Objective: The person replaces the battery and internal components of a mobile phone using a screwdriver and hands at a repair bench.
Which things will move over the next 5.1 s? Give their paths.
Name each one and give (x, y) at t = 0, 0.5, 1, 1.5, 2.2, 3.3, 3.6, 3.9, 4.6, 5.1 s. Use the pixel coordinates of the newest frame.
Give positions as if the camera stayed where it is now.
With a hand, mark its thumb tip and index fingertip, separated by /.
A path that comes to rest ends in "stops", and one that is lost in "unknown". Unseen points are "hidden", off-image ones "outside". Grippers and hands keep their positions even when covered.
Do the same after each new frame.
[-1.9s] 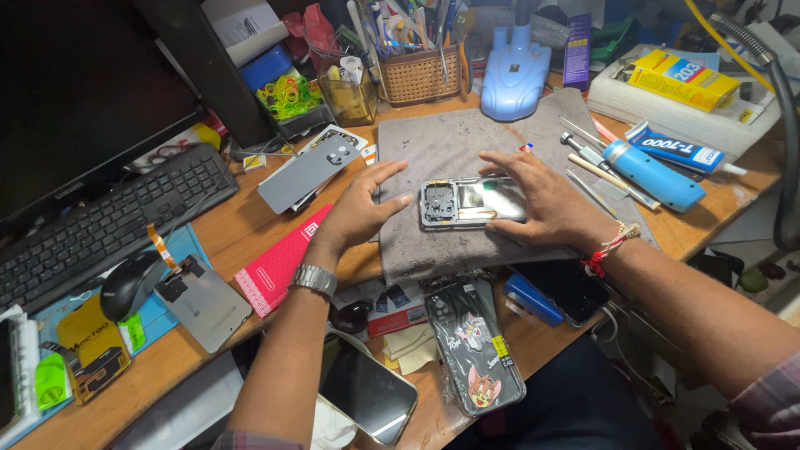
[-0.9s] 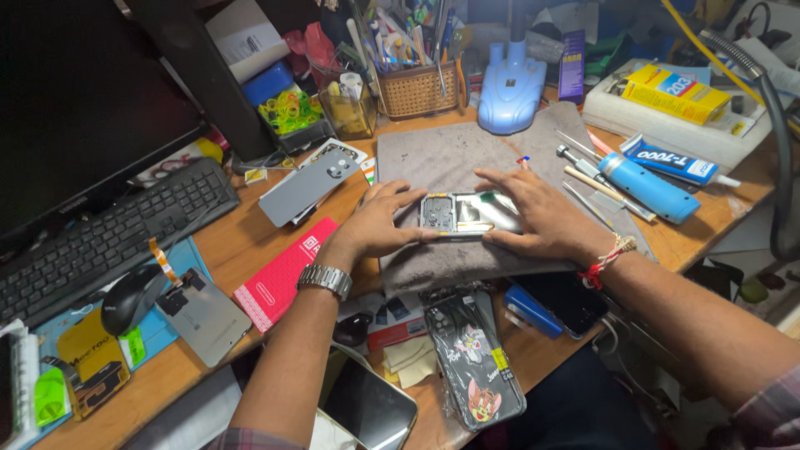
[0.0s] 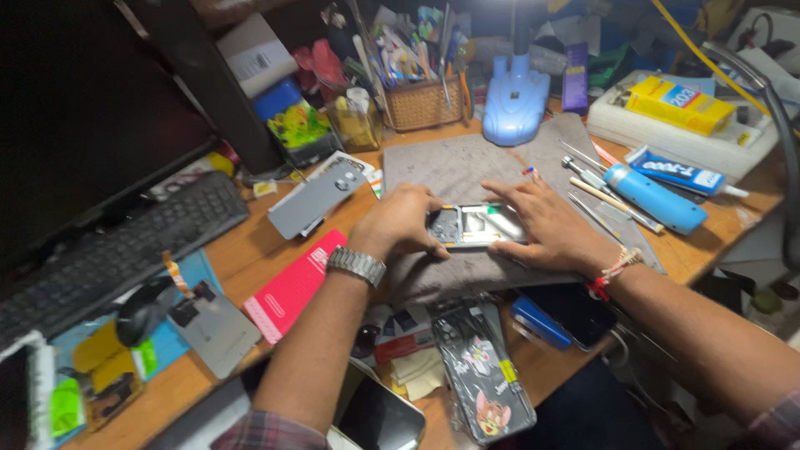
smartphone with back cover removed: (479, 226) (479, 222) (483, 225) (483, 224) (485, 225) (484, 226) (482, 227) (483, 235) (484, 234) (491, 216)
left hand: (443, 261)/(442, 213) (441, 255)/(439, 207) (440, 255)/(436, 204) (441, 258)/(438, 205) (440, 255)/(427, 217) (438, 224)/(423, 216) (429, 197)/(430, 214) (437, 207)/(442, 218) (446, 206)/(443, 208) (458, 192)/(466, 201)
right hand: (497, 252)/(488, 183) (496, 250)/(488, 182) (497, 250)/(490, 184) (494, 248)/(487, 186) (490, 248)/(481, 212) (487, 251)/(479, 200) (486, 257)/(477, 200) (478, 245)/(481, 210) (475, 215)/(469, 207) (509, 169)/(497, 173)

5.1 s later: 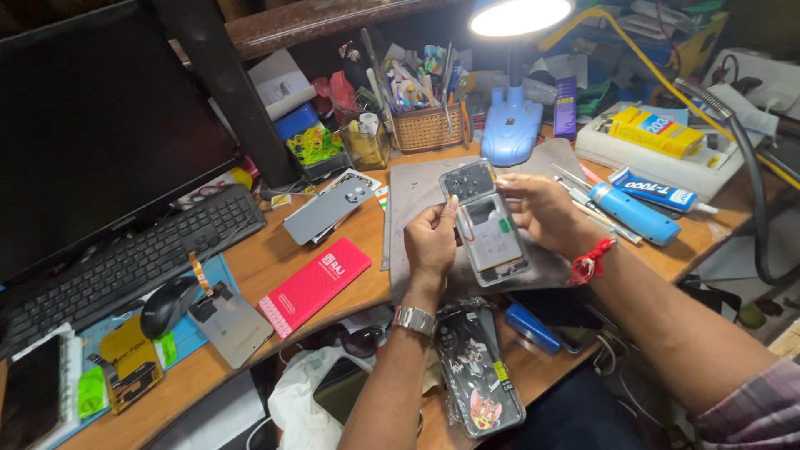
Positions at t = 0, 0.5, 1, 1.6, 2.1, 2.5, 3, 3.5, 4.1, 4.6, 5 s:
smartphone with back cover removed: (485, 224) (487, 234) (489, 229) (492, 218) (507, 219) (513, 217) (499, 235) (481, 245) (460, 250) (453, 248) (472, 224)
left hand: (455, 202)/(463, 211) (457, 209)/(463, 220) (451, 191)/(458, 191) (472, 211)/(471, 206) (490, 209)/(487, 204) (481, 227)/(480, 215) (485, 240)/(477, 231) (483, 245)/(474, 234) (455, 253)/(445, 237) (452, 248)/(441, 233) (462, 230)/(457, 214)
right hand: (501, 182)/(491, 185) (484, 204)/(473, 197) (490, 206)/(482, 190) (519, 210)/(514, 198) (515, 220)/(515, 199) (549, 212)/(550, 197) (525, 236)/(522, 219) (513, 237)/(511, 228) (470, 247)/(473, 235) (469, 240)/(473, 239) (501, 215)/(494, 205)

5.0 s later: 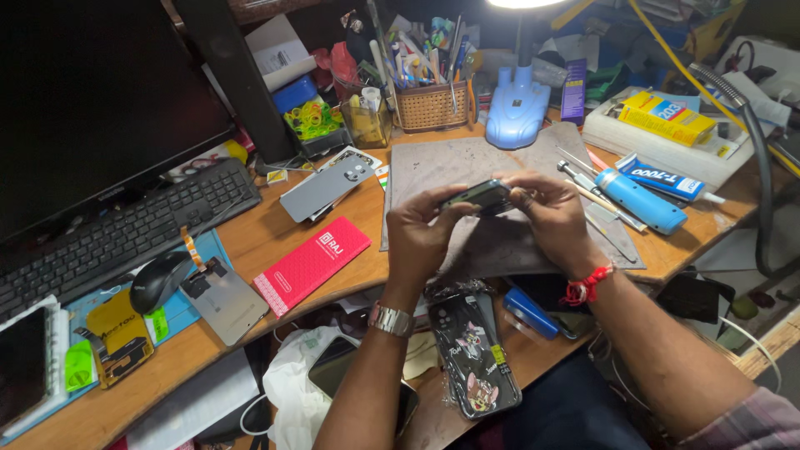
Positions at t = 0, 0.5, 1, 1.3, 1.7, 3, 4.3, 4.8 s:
smartphone with back cover removed: (479, 199) (533, 206) (534, 210) (533, 220) (528, 229) (513, 215) (505, 242) (493, 246)
left hand: (469, 204)/(464, 188) (513, 217)/(515, 199) (511, 212)/(514, 206) (522, 228)/(518, 206) (541, 244)/(529, 227) (474, 216)/(446, 211) (500, 230)/(500, 228) (484, 241)/(469, 228)
right hand: (508, 191)/(502, 181) (556, 203)/(551, 189) (554, 205)/(552, 197) (553, 232)/(549, 211) (549, 242)/(546, 225) (568, 215)/(574, 207) (529, 226)/(522, 219) (526, 234)/(518, 221)

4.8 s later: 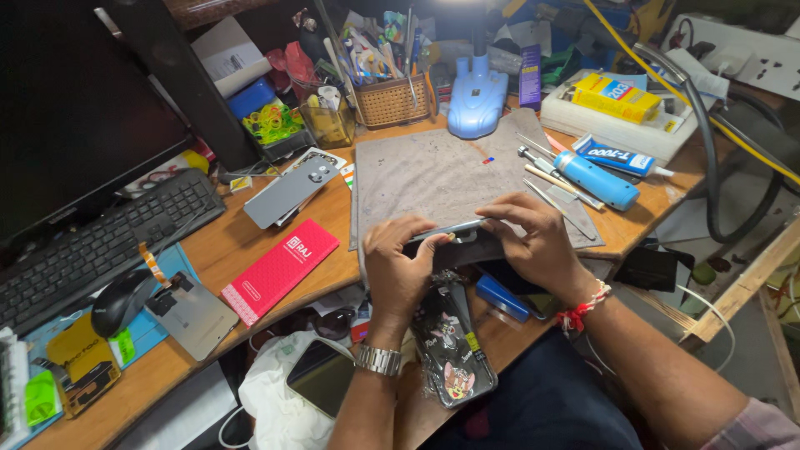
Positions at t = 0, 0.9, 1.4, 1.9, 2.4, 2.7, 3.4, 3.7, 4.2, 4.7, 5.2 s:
smartphone with back cover removed: (458, 241) (441, 223) (446, 208) (450, 208) (454, 210) (440, 212) (452, 242) (460, 235) (462, 222) (460, 227) (459, 236)
left hand: (448, 236)/(432, 225) (423, 223)/(408, 208) (441, 211)/(422, 199) (444, 210)/(417, 199) (438, 229)/(415, 196) (434, 226)/(401, 190) (409, 243)/(402, 237) (428, 244)/(422, 235) (415, 233)/(413, 226) (444, 230)/(439, 217) (444, 249)/(441, 237)
right hand: (489, 226)/(480, 213) (470, 213)/(471, 199) (465, 210)/(471, 191) (475, 198)/(468, 189) (475, 204)/(465, 188) (479, 199)/(467, 188) (499, 234)/(491, 220) (501, 234)/(492, 223) (498, 213)/(496, 199) (470, 232)/(469, 210) (479, 249)/(479, 229)

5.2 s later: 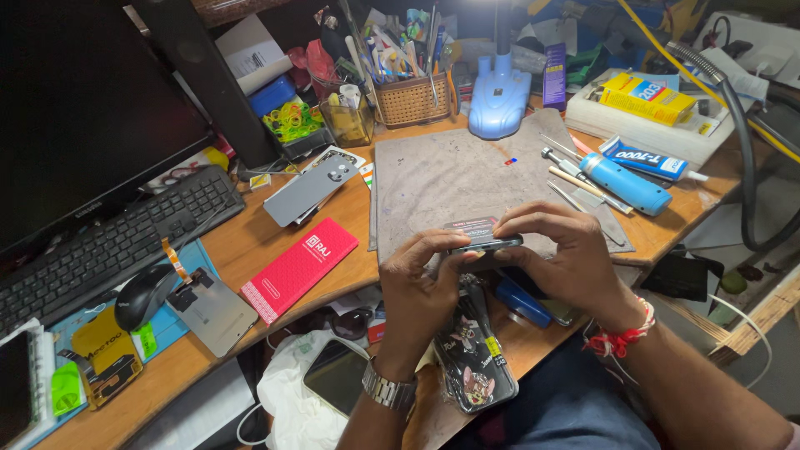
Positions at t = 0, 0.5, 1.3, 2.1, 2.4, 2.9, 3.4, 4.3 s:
smartphone with back cover removed: (481, 240) (470, 239) (482, 246) (483, 234) (509, 255) (499, 298) (494, 313) (467, 212)
left hand: (466, 252)/(464, 241) (456, 245)/(449, 222) (466, 249)/(457, 238) (458, 243)/(450, 234) (501, 252)/(485, 220) (445, 248)/(449, 251) (438, 292)/(450, 291) (490, 247)/(442, 180)
right hand: (501, 254)/(502, 233) (483, 249)/(486, 220) (501, 249)/(499, 227) (512, 228)/(507, 216) (520, 254)/(504, 230) (516, 311)/(499, 283) (520, 365)/(513, 271) (511, 198)/(498, 186)

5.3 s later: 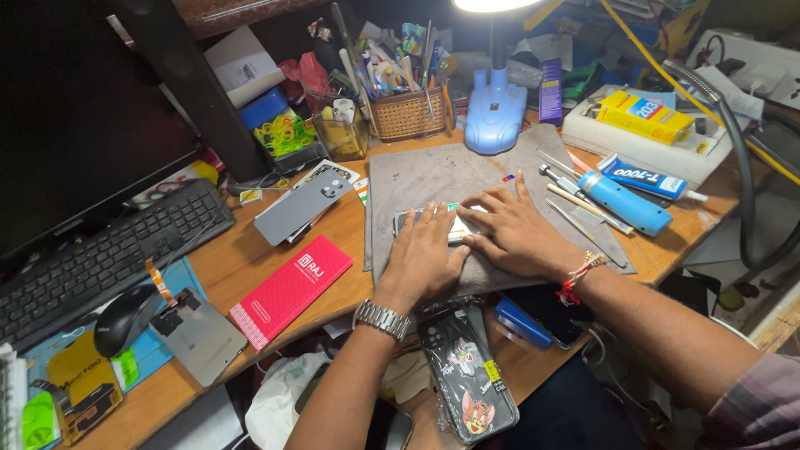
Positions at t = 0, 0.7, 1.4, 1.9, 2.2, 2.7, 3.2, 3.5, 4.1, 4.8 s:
left hand: (467, 249)/(449, 206) (453, 239)/(444, 213) (448, 233)/(447, 205) (454, 234)/(453, 210) (458, 227)/(453, 205) (453, 230)/(453, 211) (450, 242)/(460, 217) (455, 238)/(464, 216) (453, 241)/(475, 204) (449, 239)/(470, 199)
right hand: (469, 243)/(460, 210) (468, 249)/(464, 216) (372, 280)/(358, 190) (213, 427)/(164, 408) (224, 427)/(180, 407) (210, 418)/(167, 400) outside outside outside outside

